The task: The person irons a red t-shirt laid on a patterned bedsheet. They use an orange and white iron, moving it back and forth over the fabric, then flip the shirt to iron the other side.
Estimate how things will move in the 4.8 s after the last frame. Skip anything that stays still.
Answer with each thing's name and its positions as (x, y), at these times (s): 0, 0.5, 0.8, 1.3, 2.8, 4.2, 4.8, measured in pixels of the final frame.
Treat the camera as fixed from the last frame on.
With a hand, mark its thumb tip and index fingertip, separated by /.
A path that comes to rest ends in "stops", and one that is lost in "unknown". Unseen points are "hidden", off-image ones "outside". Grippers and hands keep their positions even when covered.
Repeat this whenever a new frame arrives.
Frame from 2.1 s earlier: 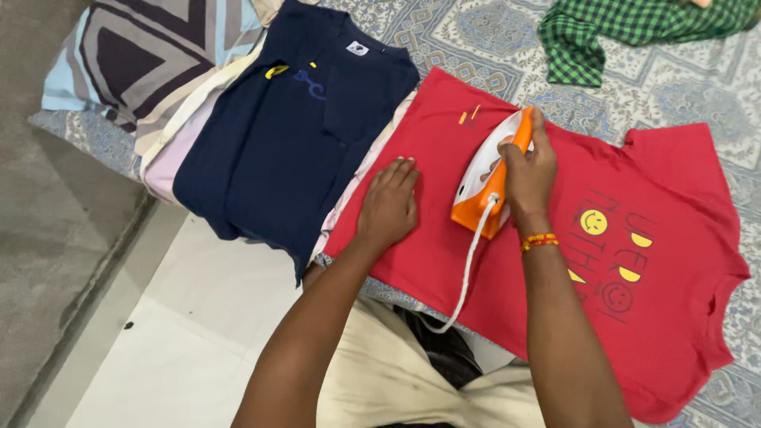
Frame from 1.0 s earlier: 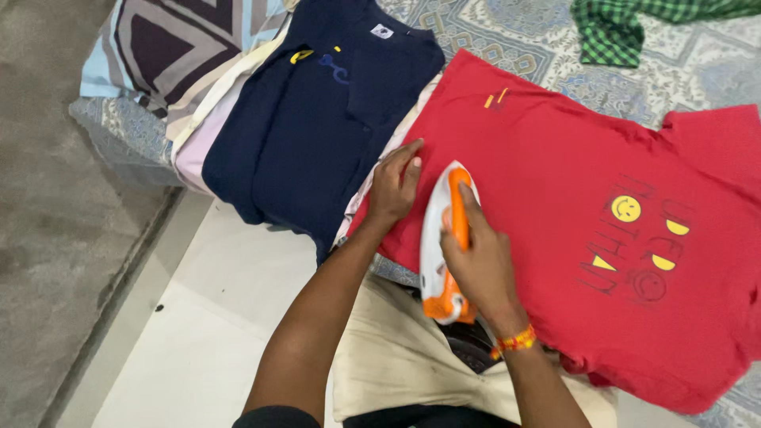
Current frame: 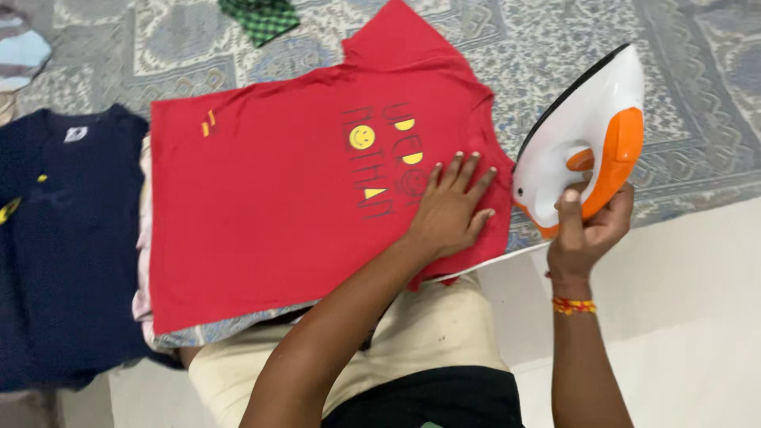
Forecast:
orange and white iron: (580, 149) (586, 159) (587, 155) (584, 168) stops
red t-shirt: (321, 184) (321, 184) (321, 184) (354, 172) (358, 178) (362, 188) (370, 180)
left hand: (491, 218)/(495, 171) (499, 227)/(503, 181) (498, 216)/(481, 175) (478, 225)/(472, 201) (403, 195)/(402, 197) (436, 246)/(435, 211) (467, 266)/(458, 221)
right hand: (577, 193)/(599, 175) (563, 197)/(572, 197) (553, 198)/(573, 188) (540, 212)/(574, 208) (505, 187)/(505, 166) (499, 209)/(493, 198) (479, 214)/(495, 175)

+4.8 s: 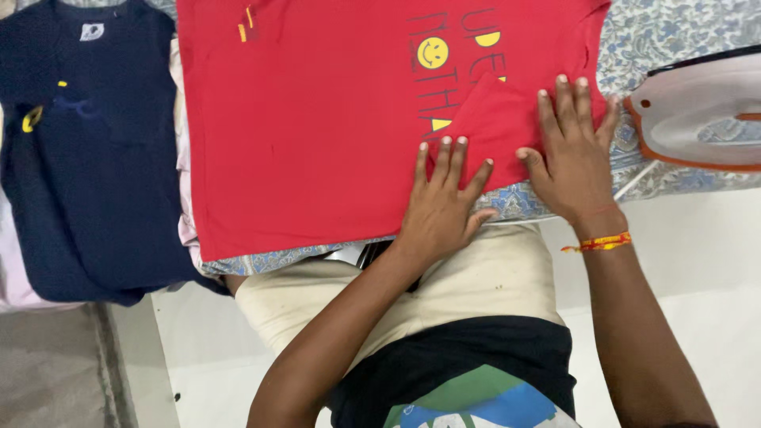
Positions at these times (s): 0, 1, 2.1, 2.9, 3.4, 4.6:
orange and white iron: (702, 113) (694, 66) (562, 101) (470, 168) (527, 137) (496, 89)
left hand: (496, 211)/(491, 155) (511, 162)/(510, 98) (462, 169)/(451, 105) (400, 148)/(401, 96) (455, 182)/(444, 114) (462, 184)/(448, 103)
right hand: (519, 146)/(547, 93) (651, 142)/(720, 105) (578, 75)/(580, 13) (472, 154)/(467, 106) (535, 117)/(543, 65) (505, 60)/(501, 11)

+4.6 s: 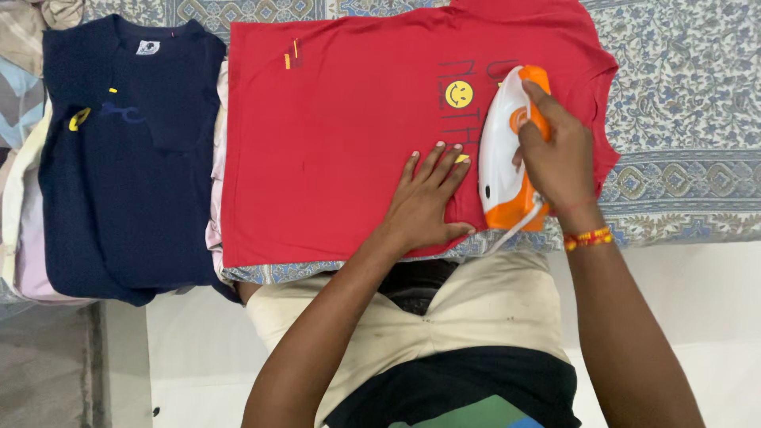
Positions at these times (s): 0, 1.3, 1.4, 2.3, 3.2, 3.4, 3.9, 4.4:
orange and white iron: (514, 152) (492, 220) (498, 199) (568, 172) (512, 197) (516, 162) (488, 194) (564, 166)
left hand: (471, 234)/(465, 159) (453, 250)/(462, 155) (452, 248)/(464, 159) (492, 197)/(489, 148) (449, 195)/(463, 141) (443, 195)/(459, 140) (438, 191)/(457, 133) (464, 210)/(465, 156)
right hand: (524, 129)/(524, 89) (501, 197)/(491, 182) (508, 178)/(498, 166) (583, 139)/(582, 128) (521, 170)/(522, 140) (527, 131)/(534, 103) (500, 158)/(503, 130) (585, 135)/(587, 109)

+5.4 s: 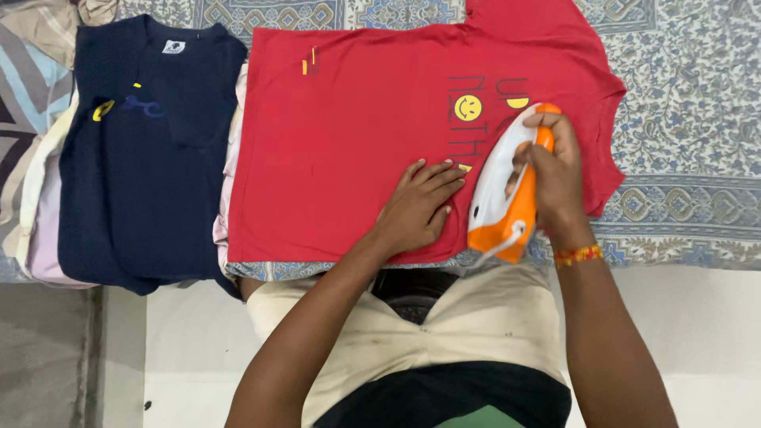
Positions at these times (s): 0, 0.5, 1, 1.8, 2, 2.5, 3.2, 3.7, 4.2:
orange and white iron: (511, 184) (499, 184) (543, 216) (577, 187) (559, 152) (534, 219) (512, 194) (526, 191) (558, 204)
left hand: (445, 211)/(461, 182) (441, 204)/(464, 175) (470, 227)/(481, 186) (468, 225)/(476, 183) (465, 222)/(474, 180) (467, 223)/(473, 180) (469, 224)/(473, 178) (455, 219)/(470, 184) (450, 220)/(474, 187)
right hand: (523, 158)/(526, 130) (509, 158)/(515, 134) (567, 182)/(566, 160) (582, 159)/(612, 104) (565, 170)/(633, 90) (541, 196)/(559, 131) (516, 164)/(538, 113) (536, 161)/(566, 112) (572, 170)/(612, 124)

